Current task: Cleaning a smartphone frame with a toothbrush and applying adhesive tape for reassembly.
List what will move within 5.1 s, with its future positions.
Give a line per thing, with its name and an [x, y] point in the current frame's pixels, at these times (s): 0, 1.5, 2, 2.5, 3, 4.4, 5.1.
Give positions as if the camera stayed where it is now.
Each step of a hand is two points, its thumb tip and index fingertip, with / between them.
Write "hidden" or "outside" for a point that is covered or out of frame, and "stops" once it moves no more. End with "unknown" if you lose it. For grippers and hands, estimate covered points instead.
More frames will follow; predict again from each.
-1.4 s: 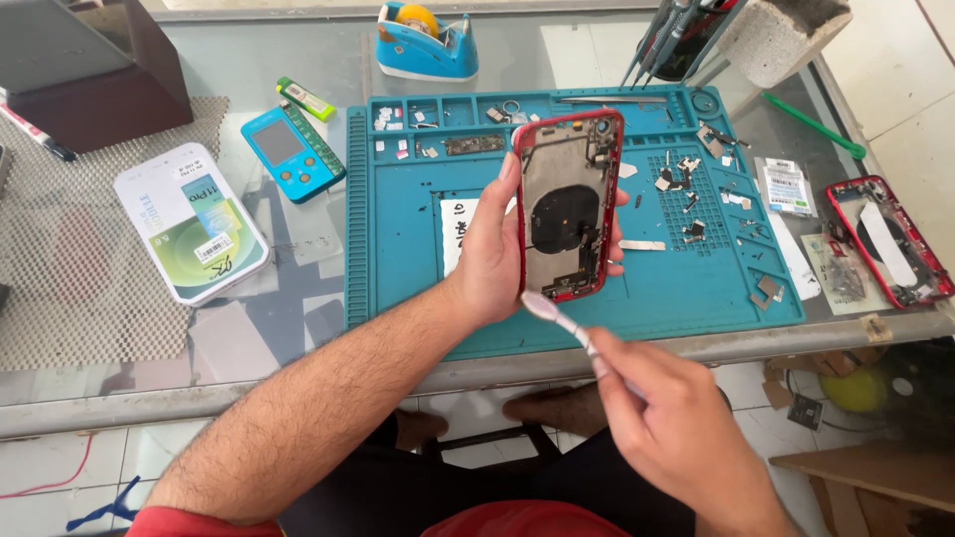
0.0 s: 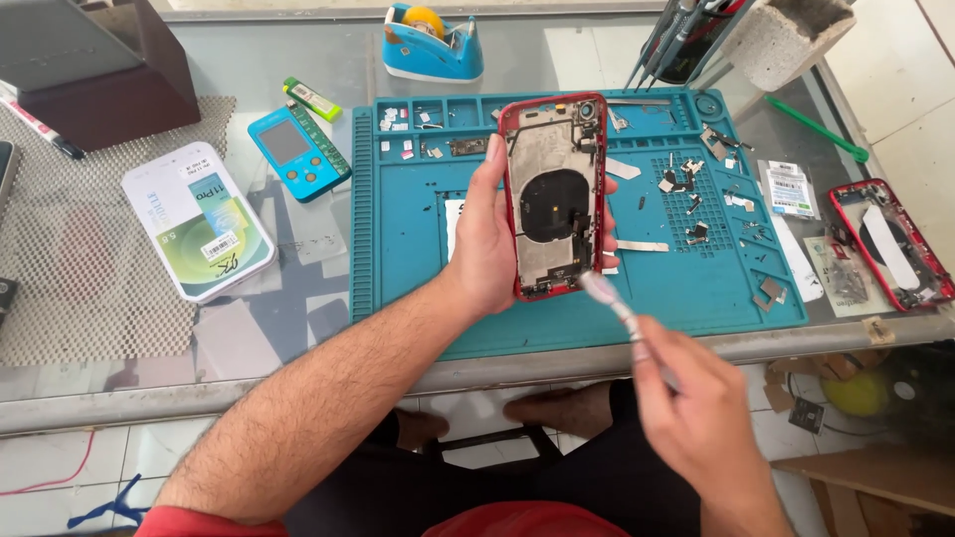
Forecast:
red smartphone frame: [555, 197] [567, 225] [566, 215] [566, 211] [569, 216] stops
white and lilac toothbrush: [634, 328] [643, 339] [617, 350] [606, 355] [627, 353] [685, 298] [644, 324]
left hand: [494, 140]/[615, 189] [555, 156]/[615, 221] [547, 150]/[617, 202] [537, 145]/[616, 188] [542, 162]/[613, 209] [554, 175]/[609, 223] [547, 166]/[614, 209]
right hand: [642, 356]/[632, 315] [654, 358]/[646, 332] [632, 378]/[615, 344] [618, 377]/[602, 347] [637, 369]/[623, 341] [698, 306]/[685, 288] [657, 334]/[644, 317]

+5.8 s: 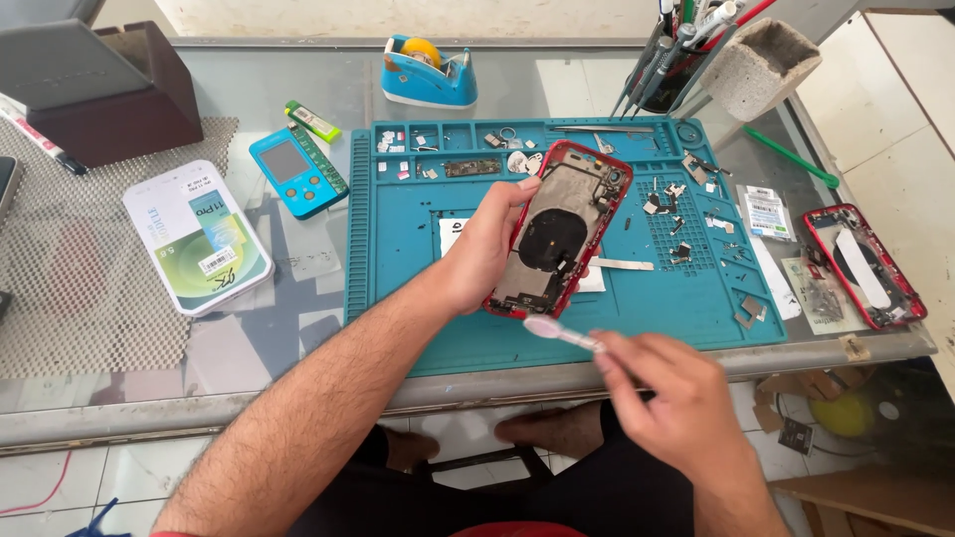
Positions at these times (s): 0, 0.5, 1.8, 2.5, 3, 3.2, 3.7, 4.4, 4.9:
red smartphone frame: [558, 233] [562, 283] [511, 224] [493, 214] [495, 219] stops
white and lilac toothbrush: [597, 346] [760, 277] [644, 297] [587, 349] [582, 353] [613, 331] [606, 338] [572, 370] [570, 368]
left hand: [532, 185]/[593, 197] [569, 224]/[608, 292] [430, 125]/[540, 151] [421, 132]/[525, 148] [427, 139]/[534, 156] [428, 137]/[535, 157] [431, 140]/[536, 159] stops
right hand: [600, 359]/[590, 339] [683, 266]/[673, 242] [611, 320]/[602, 294] [592, 372]/[583, 343] [589, 380]/[578, 351] [618, 360]/[607, 330] [610, 365]/[598, 333] [580, 392]/[562, 365] [580, 392]/[570, 364]

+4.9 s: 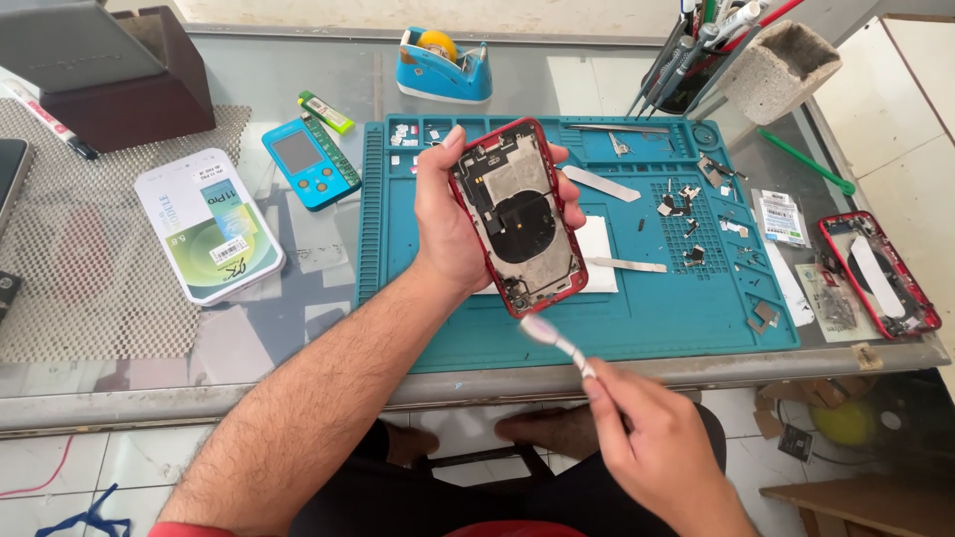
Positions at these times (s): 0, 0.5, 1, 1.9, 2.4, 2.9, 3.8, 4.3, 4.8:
white and lilac toothbrush: [585, 367] [593, 355] [615, 339] [595, 352] [610, 341] [595, 355] [603, 344] [602, 360] [575, 376]
right hand: [594, 391]/[584, 363] [603, 388]/[595, 354] [618, 372]/[609, 342] [605, 385]/[594, 351] [615, 373]/[607, 343] [602, 376]/[595, 346] [613, 362]/[601, 339] [609, 384]/[601, 354] [585, 398]/[573, 366]

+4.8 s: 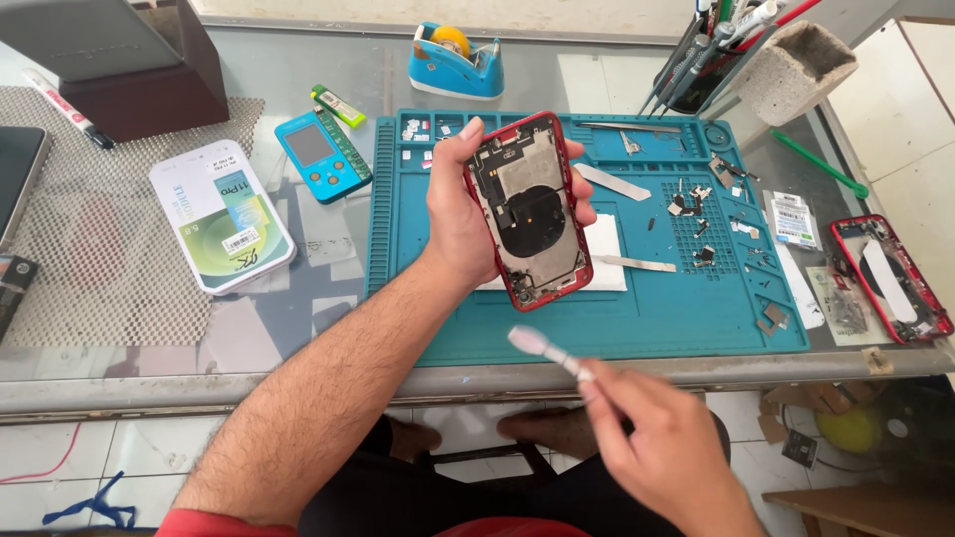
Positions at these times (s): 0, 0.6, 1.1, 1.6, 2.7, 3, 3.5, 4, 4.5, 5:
red smartphone frame: [528, 212] [529, 211] [529, 211] [534, 216] [547, 244] [546, 242] [547, 243] [547, 242] [535, 231] [531, 228]
white and lilac toothbrush: [582, 373] [566, 382] [624, 334] [600, 362] [633, 332] [616, 355] [622, 344] [646, 344] [598, 363] [627, 347]
left hand: [477, 128]/[581, 153] [480, 130]/[582, 153] [478, 128]/[584, 153] [486, 131]/[589, 160] [547, 133]/[608, 201] [548, 132]/[608, 200] [548, 134]/[612, 202] [526, 144]/[603, 188] [495, 141]/[586, 165] [489, 140]/[581, 163]
right hand: [592, 395]/[580, 363] [575, 396]/[559, 372] [624, 363]/[617, 332] [605, 389]/[593, 355] [638, 353]/[629, 326] [627, 373]/[614, 347] [632, 364]/[619, 337] [653, 360]/[647, 341] [606, 387]/[601, 358] [631, 366]/[629, 349]

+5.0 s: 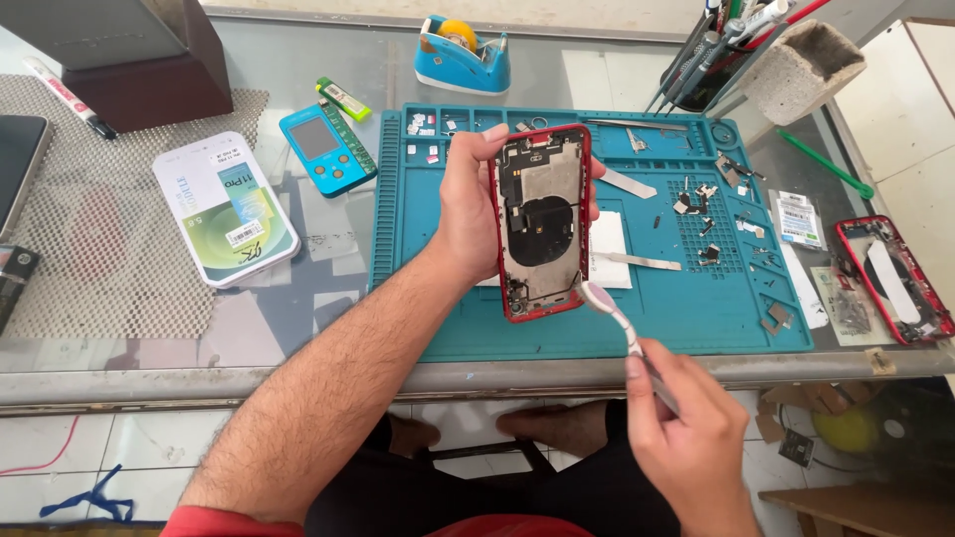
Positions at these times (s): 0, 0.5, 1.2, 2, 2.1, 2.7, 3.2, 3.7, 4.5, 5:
red smartphone frame: [540, 222] [540, 220] [539, 214] [538, 197] [537, 198] [532, 190] [534, 186] [536, 190] [482, 138] [467, 131]
white and lilac toothbrush: [633, 343] [646, 341] [709, 330] [750, 332] [754, 333] [941, 154] [827, 149] [816, 156] stops
left hand: [499, 133]/[592, 157] [496, 129]/[590, 151] [494, 120]/[577, 142] [494, 90]/[584, 132] [498, 93]/[583, 129] [493, 94]/[578, 137] [504, 98]/[576, 130] [503, 97]/[584, 136] [423, 79]/[504, 76] [404, 71]/[493, 69]
right hand: [637, 363]/[635, 346] [648, 358]/[649, 338] [685, 343]/[671, 341] [686, 336]/[700, 366] [688, 335]/[695, 367] [927, 163]/[929, 138] [837, 157]/[829, 145] [809, 155]/[825, 142] [645, 262]/[619, 248] [646, 273]/[627, 247]

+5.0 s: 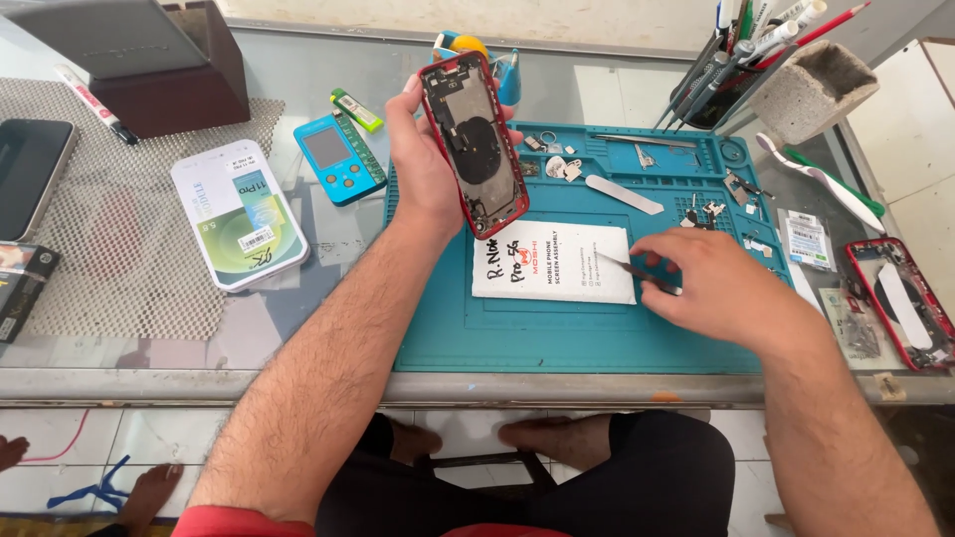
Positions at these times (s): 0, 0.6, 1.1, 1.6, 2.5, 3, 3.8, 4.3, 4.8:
red smartphone frame: [473, 145] [469, 143] [457, 135] [454, 136] [472, 136] [469, 142] [414, 108] [426, 117] [453, 129]
white screen assembly box: [552, 263] [550, 265] [587, 274] [571, 260] hidden hidden [675, 229] [559, 262] [549, 264]
silver tweezers: [634, 270] hidden hidden hidden [733, 318] [733, 318] [733, 318] [706, 303] [689, 294]
left hand: [413, 86]/[501, 85] [411, 82]/[496, 85] [393, 79]/[479, 75] [391, 80]/[477, 83] [414, 80]/[496, 84] [413, 80]/[497, 85] [335, 65]/[427, 53] [352, 71]/[443, 59] [384, 74]/[474, 71]
right hand: [648, 288]/[630, 261] [604, 310]/[602, 215] [641, 337]/[635, 244] [616, 321]/[613, 227] unknown

